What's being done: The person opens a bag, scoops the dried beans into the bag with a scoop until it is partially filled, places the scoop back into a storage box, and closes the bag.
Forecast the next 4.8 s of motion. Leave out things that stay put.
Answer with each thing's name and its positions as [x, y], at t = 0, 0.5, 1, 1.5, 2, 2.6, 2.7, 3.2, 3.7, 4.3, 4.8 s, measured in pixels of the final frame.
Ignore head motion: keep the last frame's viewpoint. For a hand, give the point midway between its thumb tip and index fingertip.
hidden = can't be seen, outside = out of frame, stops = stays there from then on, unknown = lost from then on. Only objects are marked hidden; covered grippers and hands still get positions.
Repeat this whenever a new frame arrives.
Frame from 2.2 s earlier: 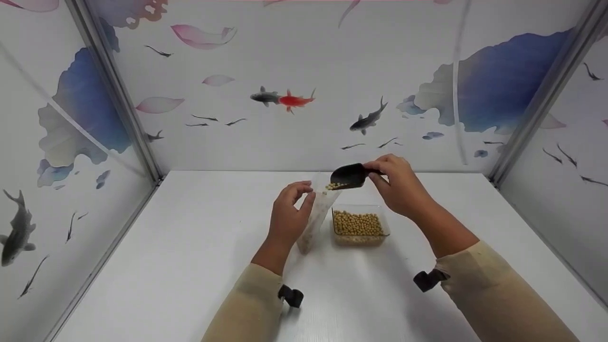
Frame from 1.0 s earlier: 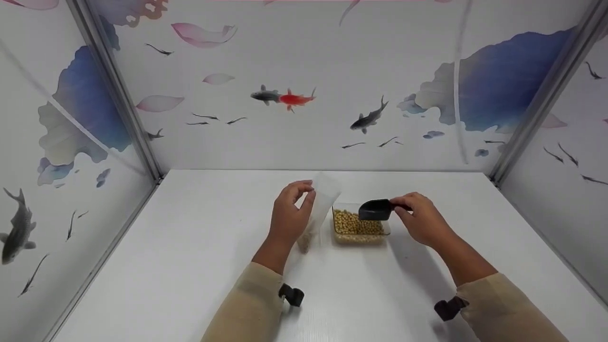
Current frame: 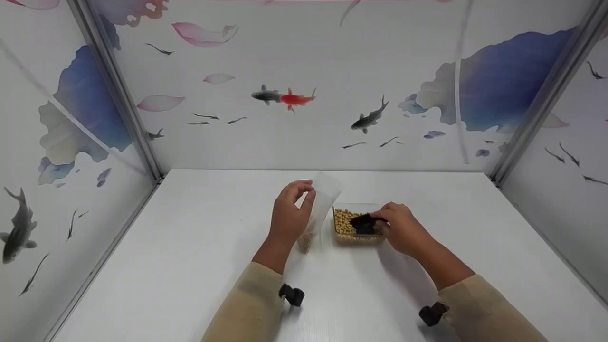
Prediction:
black plastic scoop: [365, 223] [361, 223] [356, 223] [356, 218] [365, 207] [364, 175] [358, 172] [348, 171] [355, 174] [373, 187] [371, 210]
right hand: [377, 221] [370, 221] [367, 220] [374, 215] [385, 208] [386, 176] [381, 172] [367, 167] [376, 170] [393, 184] [387, 206]

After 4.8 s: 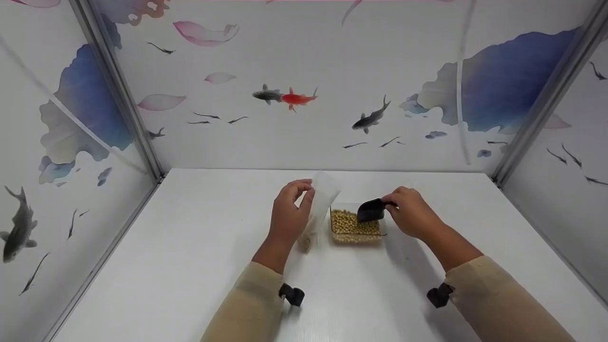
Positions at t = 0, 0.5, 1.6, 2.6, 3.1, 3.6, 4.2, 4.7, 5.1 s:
black plastic scoop: [372, 210] [364, 217] [354, 221] [372, 203] [371, 185] [351, 175] [356, 174] [372, 180] [377, 201]
right hand: [388, 206] [377, 213] [368, 217] [393, 204] [392, 185] [372, 173] [377, 174] [393, 179] [397, 199]

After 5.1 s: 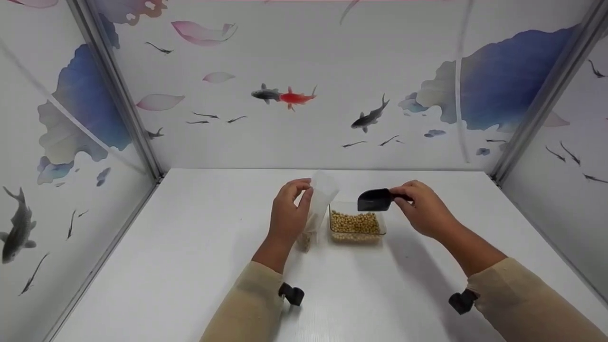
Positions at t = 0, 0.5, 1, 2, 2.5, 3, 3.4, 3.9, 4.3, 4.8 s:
black plastic scoop: [376, 199] [374, 219] [365, 222] [355, 220] [353, 219] [367, 205] [370, 188] [350, 170] [345, 171] [353, 170]
right hand: [396, 198] [388, 215] [378, 219] [367, 219] [372, 217] [386, 206] [391, 189] [372, 169] [364, 170] [373, 169]

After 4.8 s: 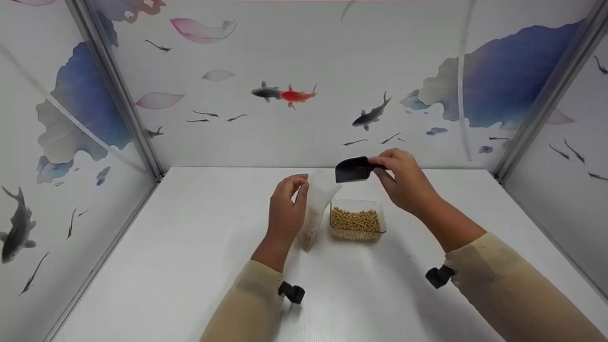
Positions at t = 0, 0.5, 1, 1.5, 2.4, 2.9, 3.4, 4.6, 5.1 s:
black plastic scoop: [354, 169] [372, 176] [373, 201] [373, 214] [357, 219] [355, 215] [363, 207] [346, 171] [347, 170]
right hand: [375, 168] [393, 176] [391, 198] [386, 208] [369, 216] [372, 212] [383, 208] [368, 169] [367, 169]

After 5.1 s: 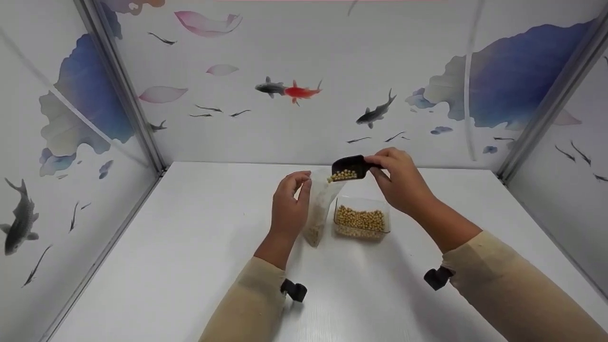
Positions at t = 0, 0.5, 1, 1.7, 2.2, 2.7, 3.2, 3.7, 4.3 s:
black plastic scoop: [351, 168] [359, 169] [378, 182] [377, 218] [376, 220] [363, 219] [359, 217] [363, 212] [374, 189]
right hand: [371, 167] [381, 169] [398, 182] [391, 213] [389, 216] [376, 217] [376, 216] [383, 211] [396, 189]

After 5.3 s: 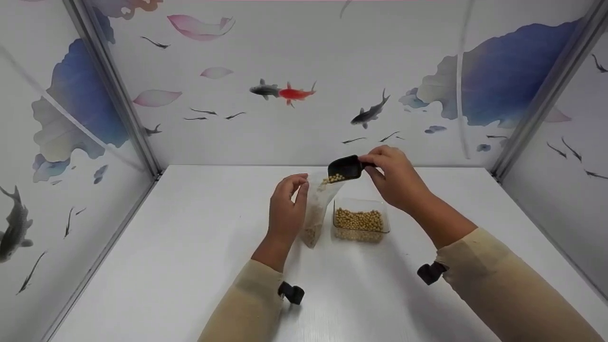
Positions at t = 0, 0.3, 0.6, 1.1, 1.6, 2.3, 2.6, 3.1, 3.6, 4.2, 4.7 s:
black plastic scoop: [346, 168] [355, 169] [370, 176] [374, 196] [372, 209] [366, 212] [356, 213] [351, 216] [353, 210] [363, 196] [366, 168]
right hand: [366, 167] [375, 168] [390, 176] [393, 194] [388, 206] [378, 207] [370, 209] [366, 211] [370, 207] [384, 196] [389, 169]

